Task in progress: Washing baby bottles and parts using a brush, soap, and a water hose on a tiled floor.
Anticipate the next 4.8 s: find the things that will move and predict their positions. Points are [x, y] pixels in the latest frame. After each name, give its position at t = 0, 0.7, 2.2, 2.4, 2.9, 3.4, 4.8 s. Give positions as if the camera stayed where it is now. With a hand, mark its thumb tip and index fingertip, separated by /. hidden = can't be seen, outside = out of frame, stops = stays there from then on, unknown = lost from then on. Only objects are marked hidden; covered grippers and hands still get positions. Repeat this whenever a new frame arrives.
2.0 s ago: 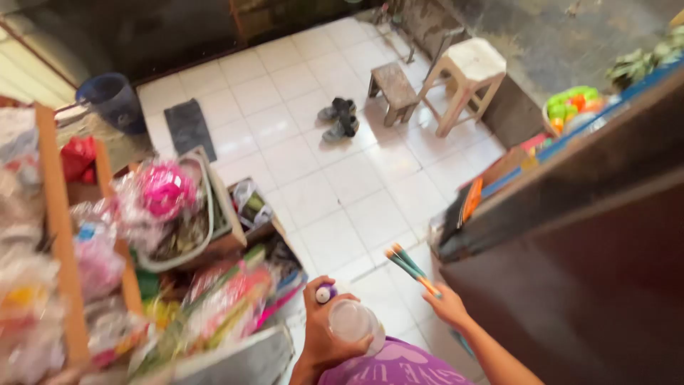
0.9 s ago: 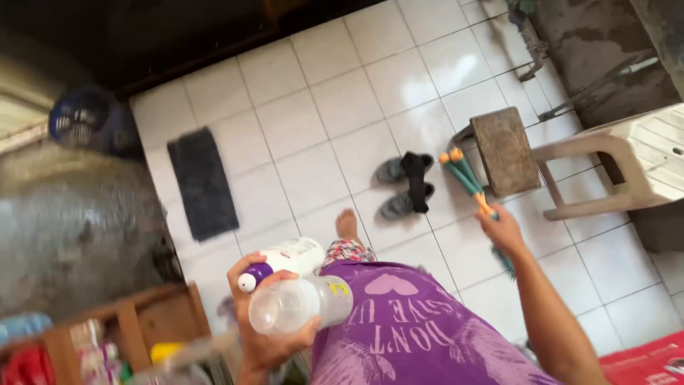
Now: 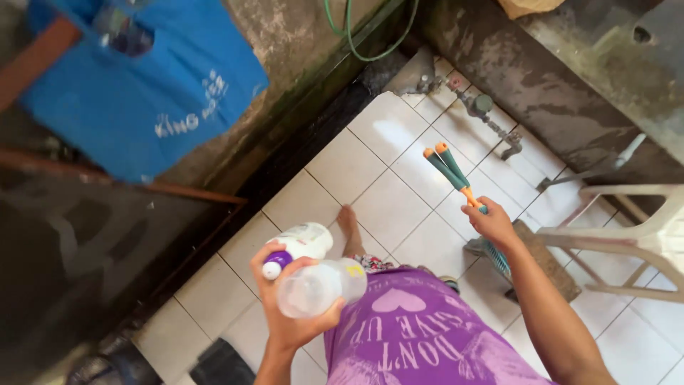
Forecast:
white soap bottle with purple cap: [298, 246] [352, 135] [384, 102] [380, 104] [380, 100] hidden hidden
clear baby bottle: [335, 283] [381, 159] [401, 114] [398, 118] [398, 112] [363, 123] [350, 117]
baby bottle top with ring and clear cap: [305, 293] [368, 162] [403, 113] [400, 117] [399, 110] [350, 101] [353, 76]
large teal and orange bottle brush: [473, 205] [444, 128] [393, 85] stops
small teal and orange nipple brush: [458, 176] [433, 113] [377, 72] stops
green water hose: [366, 56] [366, 56] [366, 56] [366, 56] [366, 56] [366, 56] [311, 31]
left hand: [338, 302]/[310, 268] [386, 172]/[368, 146] [407, 119]/[398, 104] [405, 122]/[396, 111] [405, 119]/[396, 107] [367, 104]/[344, 109] [358, 114]/[341, 120]
right hand: [463, 209]/[468, 214] [436, 154]/[439, 161] outside outside outside [352, 98]/[341, 85] [358, 86]/[337, 82]

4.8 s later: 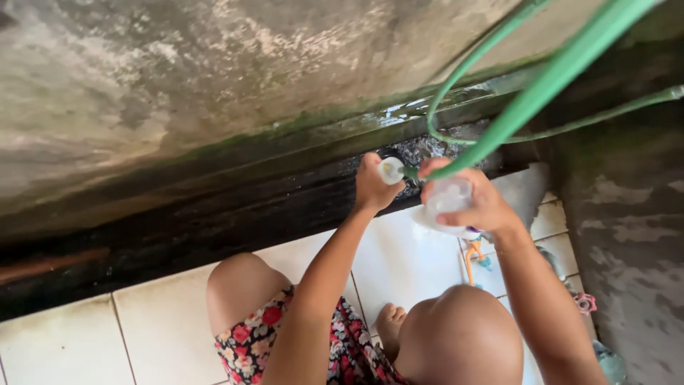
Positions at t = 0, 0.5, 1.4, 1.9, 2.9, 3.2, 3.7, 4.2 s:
clear baby bottle: [389, 171] [412, 182] [407, 169] [411, 164] [374, 179] [383, 179] [375, 170] [385, 183]
baby bottle top with ring and clear cap: [450, 203] [451, 211] [462, 211] [457, 211] [444, 208] [441, 205] stops
green water hose: [497, 134] [500, 152] [509, 149] [508, 153] [482, 151] [479, 146] [479, 143] [487, 138]
left hand: [401, 180]/[376, 161] [433, 205]/[421, 174] [418, 188]/[396, 162] [382, 158]/[402, 165] [393, 181]/[372, 169] [397, 188]/[379, 171] [392, 179]/[369, 169] [361, 171]/[374, 175]
right hand: [439, 224]/[423, 176] [444, 229]/[430, 185] [460, 233]/[440, 182] [454, 231]/[436, 178] [444, 228]/[421, 181] [441, 225]/[417, 179] [439, 223]/[416, 174] [442, 218]/[421, 167]

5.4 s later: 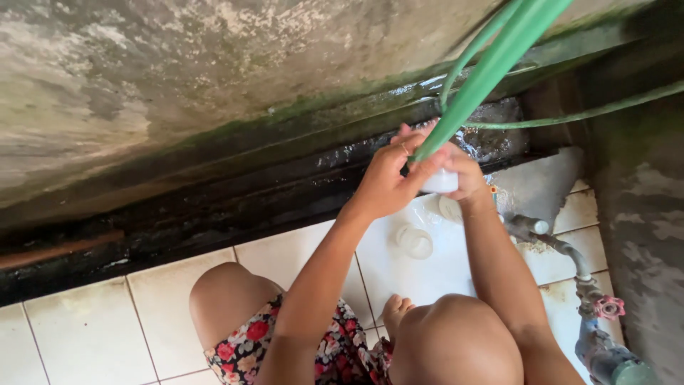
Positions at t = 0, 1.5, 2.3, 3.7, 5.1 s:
baby bottle top with ring and clear cap: [438, 178] [392, 162] [399, 164] [399, 167] hidden
green water hose: [460, 107] [411, 103] [413, 109] [362, 110] [405, 119]
left hand: [443, 175]/[436, 129] [402, 173]/[390, 139] [412, 188]/[403, 157] [383, 148]/[387, 136] [409, 163]/[405, 166]
right hand: [446, 160]/[411, 138] [397, 140]/[397, 138] [391, 161]/[389, 138] [393, 169]/[399, 153] [376, 180]/[379, 169]

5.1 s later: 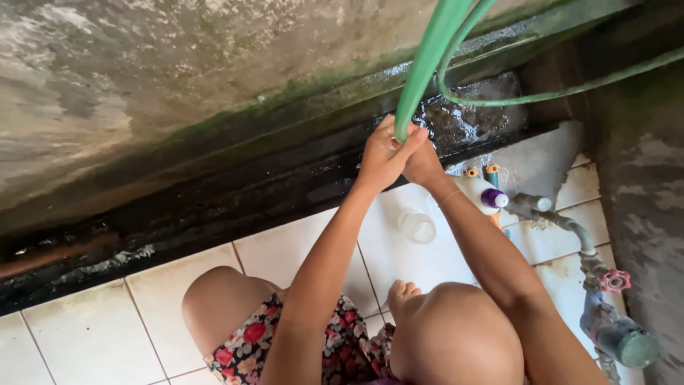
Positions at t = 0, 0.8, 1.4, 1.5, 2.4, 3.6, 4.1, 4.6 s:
white soap bottle with purple cap: [473, 192] [473, 192] [473, 192] [473, 192] [473, 192] [533, 239] [525, 283] [529, 286]
baby bottle top with ring and clear cap: hidden [399, 148] [383, 176] [382, 186] [389, 212] stops
green water hose: [419, 83] [450, 81] stops
left hand: [423, 134]/[419, 138] [380, 123]/[385, 121] [389, 207]/[373, 154] [389, 209]/[377, 159] [363, 202]/[344, 168] [541, 292]/[533, 229] [425, 285]/[407, 260] [419, 277]/[405, 260]
right hand: [388, 152]/[391, 140] [404, 123]/[384, 148] [379, 195]/[374, 163] [377, 205]/[373, 173] [480, 182]/[485, 178] [582, 253]/[526, 202] [523, 285]/[546, 271] [520, 282]/[539, 269]

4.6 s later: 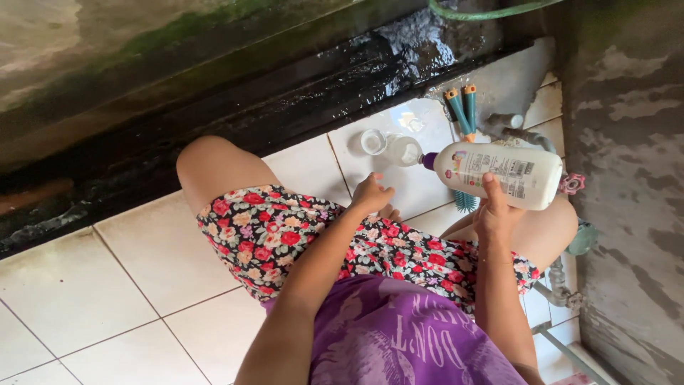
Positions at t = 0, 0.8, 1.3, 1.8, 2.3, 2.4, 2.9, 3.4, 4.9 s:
white soap bottle with purple cap: [496, 174] [464, 157] [449, 161] [397, 145] [479, 34] outside outside outside outside
large teal and orange bottle brush: [465, 130] [465, 130] [465, 130] [465, 130] [465, 130] [465, 130] [465, 130] [465, 130] outside
small teal and orange nipple brush: [471, 115] [471, 115] [471, 115] [471, 115] [471, 115] [471, 115] [471, 115] [471, 115] outside
green water hose: [454, 15] [454, 15] [454, 15] [454, 15] [454, 15] [454, 15] [454, 15] [454, 15] outside
left hand: [393, 189]/[379, 176] [388, 189]/[375, 177] [432, 193]/[414, 143] [384, 166]/[385, 125] [426, 118]/[433, 44] [469, 77]/outside [412, 108]/[415, 99] outside outside
right hand: [488, 175]/[507, 162] [465, 160]/[485, 143] [471, 155]/[451, 142] [392, 127]/[374, 121] [434, 86]/[428, 74] [464, 56]/[467, 43] outside [438, 79]/[465, 55] outside

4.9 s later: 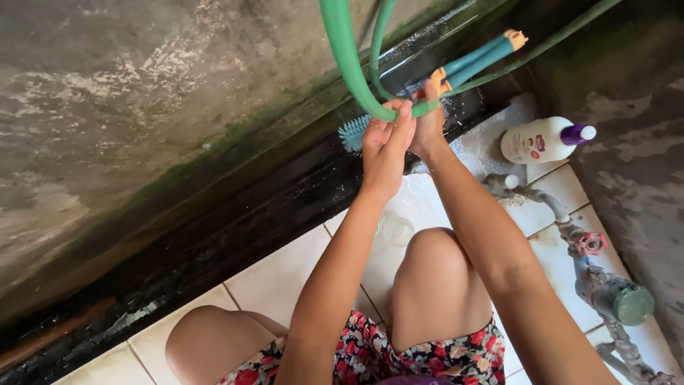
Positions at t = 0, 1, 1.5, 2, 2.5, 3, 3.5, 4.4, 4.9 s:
large teal and orange bottle brush: [436, 88] [459, 85] [449, 81] [424, 104] [357, 152] [350, 159] [371, 171] [476, 162] [485, 174]
small teal and orange nipple brush: [470, 72] [488, 70] [467, 67] [409, 111] [383, 191] [361, 207] [383, 207] [436, 197] [466, 187]
green water hose: [369, 102] [322, 115] [351, 113] [368, 76] [368, 76] [368, 76] [368, 76] hidden hidden
left hand: [404, 110]/[410, 105] [349, 129]/[346, 120] [382, 133]/[382, 120] [373, 145]/[378, 156] [357, 131]/[369, 126] [365, 134]/[368, 135] [385, 163]/[377, 124] [449, 194]/[442, 188] [406, 200]/[422, 205]
right hand: [432, 80]/[419, 95] [463, 66]/[447, 73] [431, 75]/[421, 89] [410, 91]/[399, 105] [363, 154]/[362, 134] [606, 8]/outside unknown

